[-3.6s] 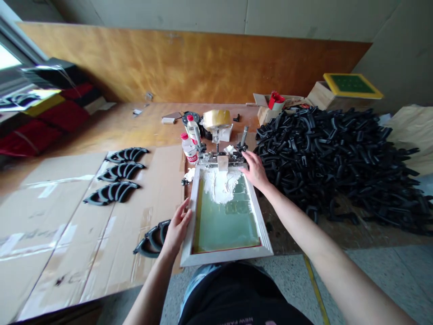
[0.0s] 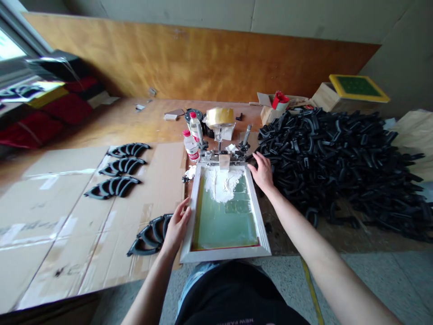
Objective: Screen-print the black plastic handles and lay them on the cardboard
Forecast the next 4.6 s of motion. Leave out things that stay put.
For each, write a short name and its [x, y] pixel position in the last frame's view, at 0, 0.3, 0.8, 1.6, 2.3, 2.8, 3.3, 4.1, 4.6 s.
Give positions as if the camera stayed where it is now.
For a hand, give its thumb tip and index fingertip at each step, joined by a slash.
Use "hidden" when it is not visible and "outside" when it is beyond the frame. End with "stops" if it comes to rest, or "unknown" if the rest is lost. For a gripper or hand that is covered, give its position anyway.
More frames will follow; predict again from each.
hinged screen-printing frame with green mesh: [225, 202] [225, 207] [225, 208] [224, 165] [225, 166] [225, 166] [226, 193] [224, 208] [226, 203]
small wooden squeegee: [224, 162] [223, 173] [223, 195] [225, 150] [225, 150] [225, 150] [225, 150] [223, 188] [224, 156]
curved black plastic handle: hidden hidden hidden [228, 190] [135, 262] [132, 257] stops
right hand: [249, 165]/[251, 156] [225, 178]/[223, 177] [227, 195]/[224, 196] [233, 192]/[232, 186] [264, 179]/[266, 175] [228, 196]/[225, 194] unknown

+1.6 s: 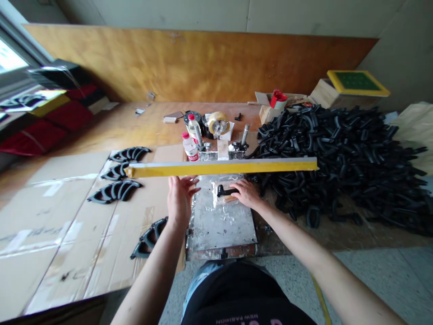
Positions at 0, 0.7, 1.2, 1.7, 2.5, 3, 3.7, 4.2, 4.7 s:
hinged screen-printing frame with green mesh: [223, 166] [225, 167] [225, 167] [226, 194] [225, 209] [226, 204] [237, 156] stops
small wooden squeegee: [223, 150] [223, 150] [223, 150] [223, 150] [223, 189] [227, 151] stops
bunch of nested black plastic handles: [156, 232] [156, 232] [156, 232] [156, 232] [156, 232] [156, 232] [156, 232] [128, 255] [107, 245]
curved black plastic handle: [141, 249] [141, 249] [141, 249] [141, 249] [141, 249] [141, 249] [141, 249] [141, 249] [116, 250]
curved black plastic handle: [227, 190] [138, 266] [134, 261] [134, 261] [134, 261] [134, 261] [134, 261] [134, 261] [106, 257]
curved black plastic handle: hidden hidden [225, 193] hidden hidden hidden [211, 202] [130, 281] hidden
left hand: [180, 176]/[191, 173] [144, 257]/[155, 262] unknown
right hand: [233, 193]/[232, 187] [264, 179]/[266, 175] [228, 197]/[225, 195] unknown

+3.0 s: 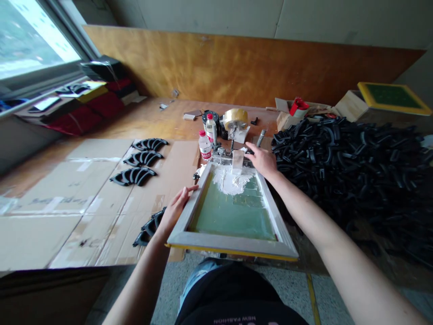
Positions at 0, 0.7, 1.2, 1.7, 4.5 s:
hinged screen-printing frame with green mesh: [232, 204] [250, 159] stops
bunch of nested black plastic handles: [153, 226] [153, 226] [138, 234] [123, 222] [122, 197]
curved black plastic handle: [145, 235] [145, 235] [145, 235] [127, 228] hidden
curved black plastic handle: [139, 241] [139, 241] [139, 241] [118, 233] hidden
curved black plastic handle: hidden [219, 200] [136, 259] hidden hidden
left hand: [189, 188]/[197, 187] [210, 213]/[218, 215] [138, 252]/[149, 257] unknown
right hand: [248, 155]/[249, 145] [224, 206]/[224, 205] [160, 230]/[163, 224] [147, 223]/[149, 217] [290, 203]/[290, 201]

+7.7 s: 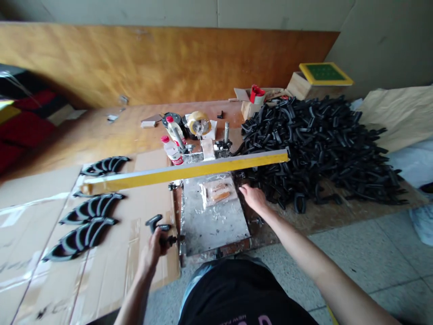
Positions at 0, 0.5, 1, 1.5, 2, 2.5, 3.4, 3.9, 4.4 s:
hinged screen-printing frame with green mesh: [201, 168] [201, 168] [214, 205] [216, 208] [217, 208] [212, 167] [200, 167] [208, 163] [217, 207]
small wooden squeegee: [208, 149] [208, 149] [208, 149] [207, 190] [206, 193] [200, 155] stops
curved black plastic handle: [156, 227] [138, 248] stops
curved black plastic handle: hidden [218, 190] hidden hidden hidden [217, 191] hidden hidden [125, 260]
curved black plastic handle: hidden hidden hidden hidden hidden hidden [268, 184] [215, 192] hidden
left hand: [164, 226]/[169, 236] [141, 201]/[152, 203] [165, 204]/[176, 199] [184, 217]/[183, 210] [184, 217]/[181, 210] [143, 178]/[163, 173] unknown
right hand: [245, 190]/[249, 192] [224, 195]/[220, 191] [238, 169]/[234, 167] [214, 188]/[212, 190] [210, 193]/[207, 191] [232, 170]/[233, 168] [271, 189]/[269, 177] [218, 194]/[215, 192] [237, 167]/[236, 161]

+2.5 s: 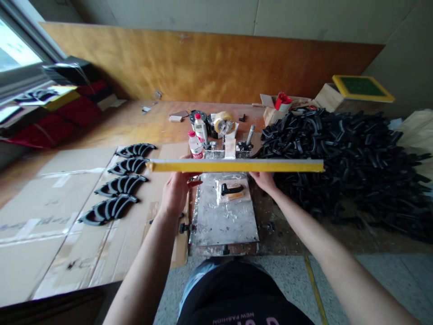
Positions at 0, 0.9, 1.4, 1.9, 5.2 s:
hinged screen-printing frame with green mesh: [232, 165] [218, 164] [228, 162] [229, 206] [229, 198]
curved black plastic handle: [232, 190] hidden hidden [149, 235] [149, 235]
curved black plastic handle: hidden [285, 192] [230, 190] hidden [140, 243]
right hand: [251, 172]/[251, 170] [287, 198]/[286, 185] [233, 193]/[231, 190] [255, 170]/[255, 164] unknown

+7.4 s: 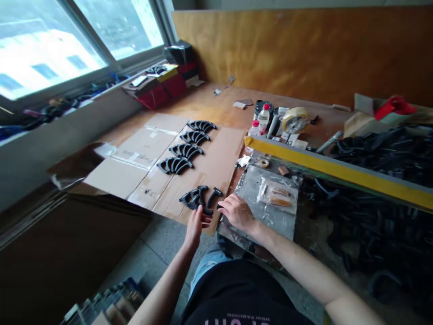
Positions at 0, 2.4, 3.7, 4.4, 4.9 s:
hinged screen-printing frame with green mesh: [311, 165] [311, 165] [297, 202] [273, 210] [277, 210]
small wooden squeegee: [298, 145] [298, 145] [298, 145] [284, 196] [287, 186]
curved black plastic handle: [202, 209] [160, 185] stops
left hand: [202, 205]/[208, 214] [207, 195]/[206, 186] [244, 169]/[249, 176] [243, 196]/[241, 189] [246, 195]/[242, 188]
right hand: [218, 211]/[219, 208] [319, 199]/[308, 191] [318, 187]/[307, 198] [283, 196]/[277, 196] [278, 190]/[276, 185]

